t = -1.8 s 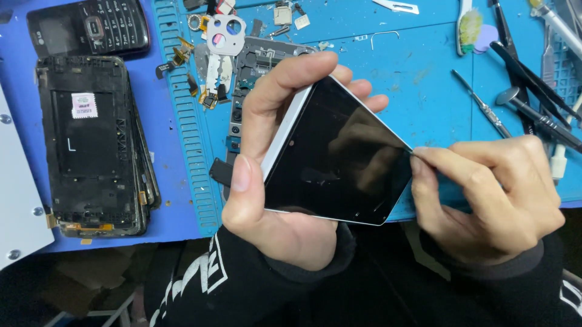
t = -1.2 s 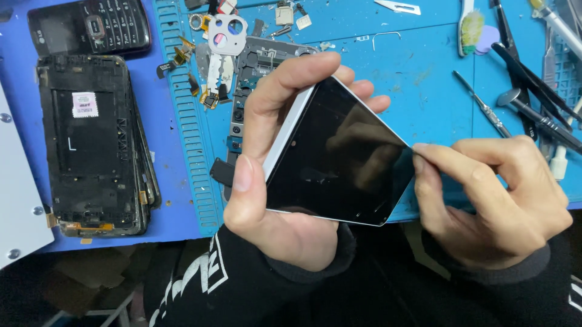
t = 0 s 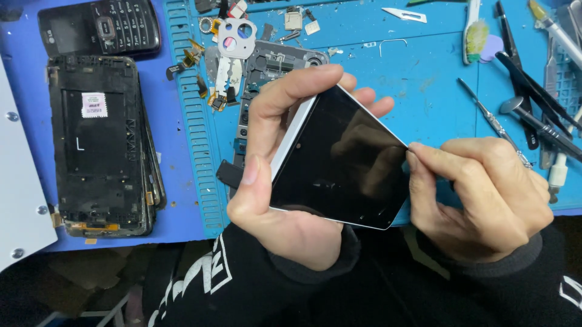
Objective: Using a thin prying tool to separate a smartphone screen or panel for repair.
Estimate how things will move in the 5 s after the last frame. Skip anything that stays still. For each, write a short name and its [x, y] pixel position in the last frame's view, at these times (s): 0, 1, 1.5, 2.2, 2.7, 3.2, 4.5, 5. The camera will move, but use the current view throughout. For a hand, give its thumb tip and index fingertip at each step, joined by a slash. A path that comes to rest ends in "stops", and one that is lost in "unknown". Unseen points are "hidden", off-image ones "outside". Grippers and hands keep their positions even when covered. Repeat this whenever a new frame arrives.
white-framed smartphone with black screen: [338, 163] [343, 169] [349, 174] [354, 172] [357, 170] [355, 164] stops
thin clear plastic prying strip: [408, 149] [401, 139] [394, 130] [385, 116] [403, 132] [408, 142] [414, 150] [409, 145]
left hand: [247, 159]/[322, 100] [264, 170]/[345, 112] [275, 176]/[358, 95] [295, 186]/[353, 101] [286, 181]/[347, 107] [275, 169]/[338, 96] [265, 170]/[324, 90] [269, 172]/[334, 99]
right hand: [418, 153]/[423, 148] [412, 145]/[422, 142] [412, 136]/[414, 130] [408, 129]/[413, 112] [415, 136]/[426, 136] [415, 147]/[423, 144] [421, 157]/[427, 148] [417, 151]/[423, 142]

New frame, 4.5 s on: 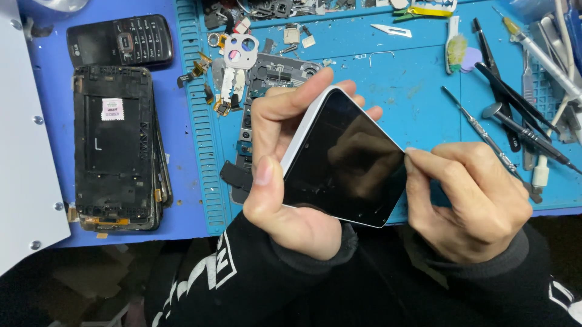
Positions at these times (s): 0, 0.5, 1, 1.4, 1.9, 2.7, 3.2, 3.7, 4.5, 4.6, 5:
white-framed smartphone with black screen: [344, 160] [342, 161] [342, 169] [344, 168] [347, 166] [349, 150] [360, 162] [350, 153] [355, 164] [341, 166] [319, 176]
thin clear plastic prying strip: [406, 153] [399, 148] [386, 133] [372, 117] [399, 146] [450, 157] [492, 180] [471, 159] [430, 159] stops
left hand: [261, 165]/[316, 96] [265, 166]/[326, 104] [282, 173]/[339, 112] [289, 178]/[339, 105] [280, 177]/[338, 107] [255, 139]/[311, 91] [256, 126]/[299, 87] [251, 149]/[301, 91] [274, 144]/[311, 95] [282, 117]/[314, 79] [288, 95]/[302, 80]
right hand: [413, 160]/[417, 150] [409, 154]/[412, 144] [400, 136]/[404, 134] [398, 129]/[393, 117] [408, 150]/[414, 148] [506, 172]/[517, 157] [484, 167]/[520, 126] [468, 172]/[484, 138] [437, 161]/[440, 151] stops

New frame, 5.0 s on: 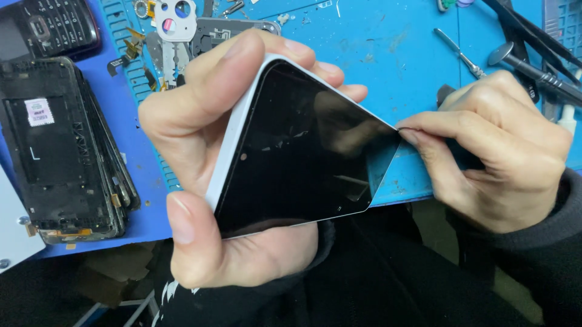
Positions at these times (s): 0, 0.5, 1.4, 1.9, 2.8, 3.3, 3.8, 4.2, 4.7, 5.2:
thin clear plastic prying strip: [401, 130] [400, 132] [394, 129] [387, 124] [377, 111] [370, 105] [373, 106] [383, 113] [392, 124] [400, 130]
left hand: [256, 63]/[272, 42] [190, 158]/[254, 81] [163, 184]/[243, 97] [173, 183]/[252, 97] [191, 175]/[273, 95] [194, 172]/[277, 94] [195, 167]/[278, 89] [198, 171]/[282, 94] [189, 181]/[277, 98] [187, 186]/[270, 88]
right hand: [411, 133]/[411, 121] [409, 130]/[412, 121] [407, 126]/[410, 120] [403, 118]/[404, 115] [395, 110]/[399, 107] [388, 103]/[395, 102] [388, 106]/[395, 100] [400, 117]/[404, 108] [405, 123]/[405, 113] [412, 129]/[411, 120]

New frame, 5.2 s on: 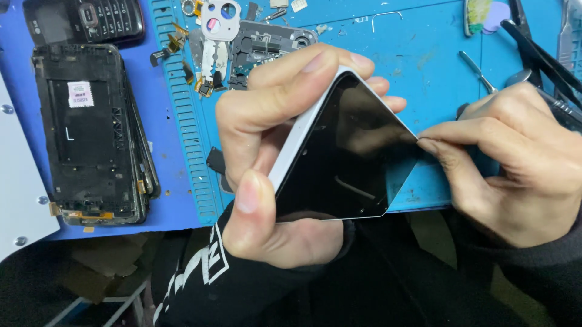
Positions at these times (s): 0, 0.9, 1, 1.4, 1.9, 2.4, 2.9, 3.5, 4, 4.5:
thin clear plastic prying strip: [419, 139] [422, 140] [427, 132] [449, 131] [448, 132] [448, 133] [447, 135] [428, 147] [421, 139] [415, 140]
left hand: [239, 173]/[314, 89] [218, 175]/[296, 95] unknown
right hand: [430, 139]/[432, 129] [432, 141]/[433, 132] [436, 131]/[442, 127] [434, 140]/[442, 112] [486, 140]/[507, 98] [476, 137]/[490, 99] [476, 149]/[471, 123] [438, 161]/[437, 140] [436, 149]/[433, 131] [423, 147]/[420, 131]

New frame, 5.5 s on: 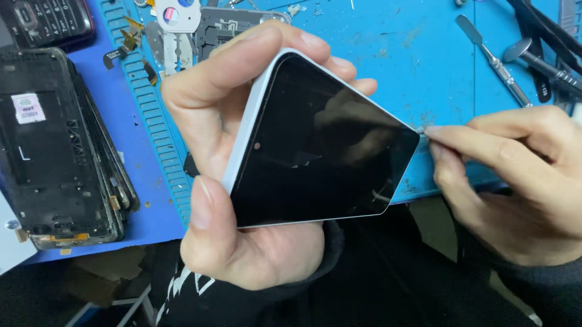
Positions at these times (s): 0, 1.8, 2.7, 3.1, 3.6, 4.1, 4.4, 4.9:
white-framed smartphone with black screen: hidden [308, 154] [304, 161] [317, 150] [321, 145] [315, 143] [316, 145] [309, 154]
thin clear plastic prying strip: [427, 134] [414, 128] [400, 124] [450, 134] [421, 126] [416, 126] [414, 126] [406, 124]
right hand: [445, 153]/[440, 131] [432, 133]/[429, 121] [411, 132]/[415, 118] [488, 147]/[494, 140] [437, 138]/[435, 120] [427, 133]/[431, 118] [428, 133]/[433, 121] [418, 127]/[421, 120]

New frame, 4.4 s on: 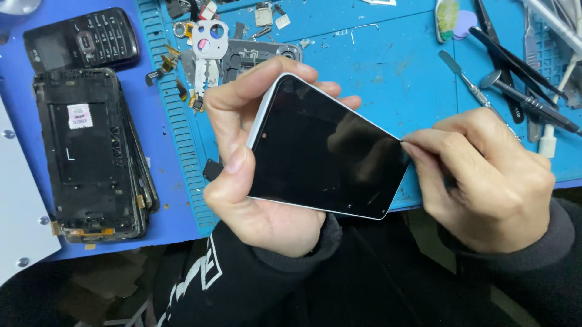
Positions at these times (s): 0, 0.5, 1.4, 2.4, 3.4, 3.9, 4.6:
white-framed smartphone with black screen: [324, 151] [319, 157] [312, 174] [339, 212] [333, 231] [334, 236] [282, 289]
thin clear plastic prying strip: [402, 141] [395, 139] [352, 119] [400, 145] [397, 146] [394, 145] [448, 285]
left hand: [244, 161]/[273, 99] [242, 167]/[277, 110] [255, 189]/[296, 120] [259, 207]/[300, 108] [251, 232]/[289, 121] [249, 238]/[288, 122] [149, 322]/[166, 197]
right hand: [413, 147]/[416, 136] [405, 142]/[407, 135] [371, 124]/[374, 125] [407, 149]/[413, 140] [405, 151]/[412, 144] [405, 149]/[413, 141] [482, 134]/[498, 120]

